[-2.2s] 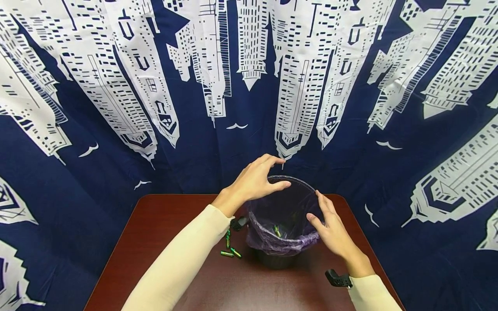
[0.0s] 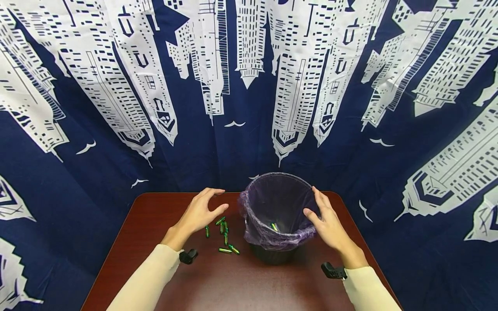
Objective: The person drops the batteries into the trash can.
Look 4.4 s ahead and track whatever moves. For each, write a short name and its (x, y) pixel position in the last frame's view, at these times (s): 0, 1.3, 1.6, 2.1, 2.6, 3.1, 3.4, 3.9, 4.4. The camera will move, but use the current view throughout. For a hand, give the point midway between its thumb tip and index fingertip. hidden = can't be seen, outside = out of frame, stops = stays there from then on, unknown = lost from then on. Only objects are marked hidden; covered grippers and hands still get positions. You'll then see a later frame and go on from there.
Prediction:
green battery: (207, 232) (207, 232) (207, 232) (207, 232) (207, 232) (208, 232) (207, 233) (206, 230) (209, 220)
left hand: (231, 199) (217, 225) (217, 227) (215, 231) (215, 232) (215, 233) (214, 233) (214, 229) (216, 220)

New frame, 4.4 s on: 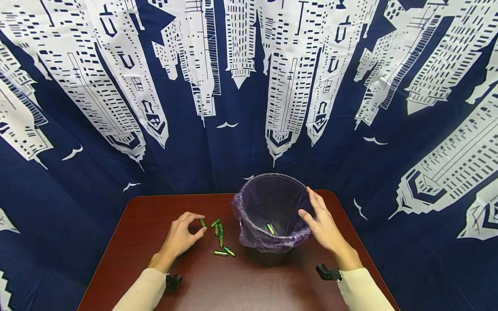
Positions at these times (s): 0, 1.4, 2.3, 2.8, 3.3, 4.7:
green battery: (203, 223) (235, 185) (263, 171) (270, 170) (265, 228) hidden
left hand: (210, 223) (243, 186) (270, 171) (278, 172) (275, 175) (246, 189)

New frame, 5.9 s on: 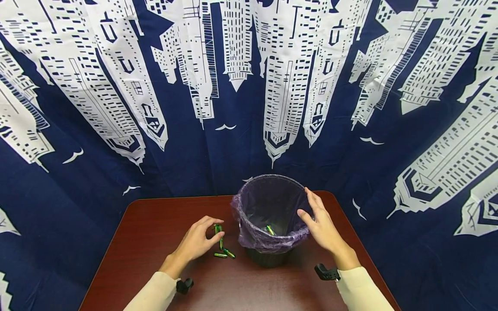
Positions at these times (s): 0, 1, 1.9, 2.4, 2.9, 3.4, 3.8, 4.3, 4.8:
green battery: (220, 255) (220, 255) (220, 254) (220, 254) (219, 250) (216, 238) (215, 227) (215, 206) (222, 195)
left hand: (229, 228) (227, 253) (226, 256) (226, 257) (224, 253) (222, 239) (221, 229) (221, 207) (228, 197)

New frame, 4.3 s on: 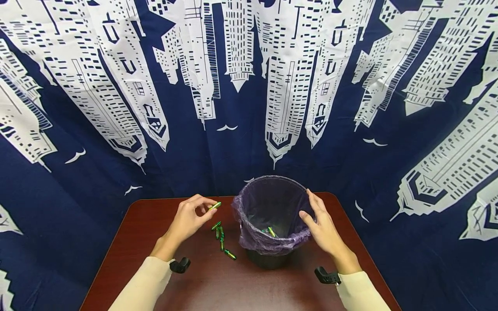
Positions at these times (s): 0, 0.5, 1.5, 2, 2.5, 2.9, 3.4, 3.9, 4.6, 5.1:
green battery: (216, 206) (223, 196) (245, 179) (255, 183) (263, 188) (267, 187) (269, 232) stops
left hand: (221, 208) (229, 198) (250, 182) (261, 185) (268, 190) (272, 189) (269, 185) (255, 187) (232, 191) (228, 224)

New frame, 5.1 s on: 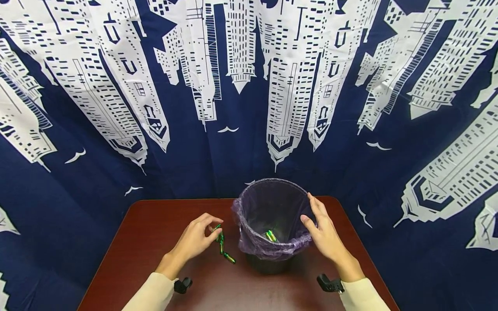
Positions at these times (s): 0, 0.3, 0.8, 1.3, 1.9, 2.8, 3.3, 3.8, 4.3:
green battery: (230, 257) (230, 257) (230, 257) (231, 257) (230, 257) (230, 252) (229, 242) (227, 232) (222, 224)
left hand: (228, 227) (234, 245) (238, 254) (239, 256) (237, 259) (238, 252) (236, 242) (234, 232) (229, 225)

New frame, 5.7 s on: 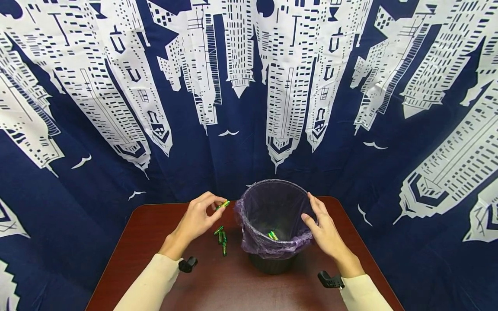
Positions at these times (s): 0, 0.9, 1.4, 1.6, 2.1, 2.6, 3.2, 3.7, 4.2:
green battery: (224, 205) (237, 192) (248, 186) (250, 185) (259, 181) (260, 201) hidden hidden hidden
left hand: (230, 205) (243, 192) (255, 187) (258, 185) (267, 181) (269, 180) (264, 184) (256, 187) (245, 193)

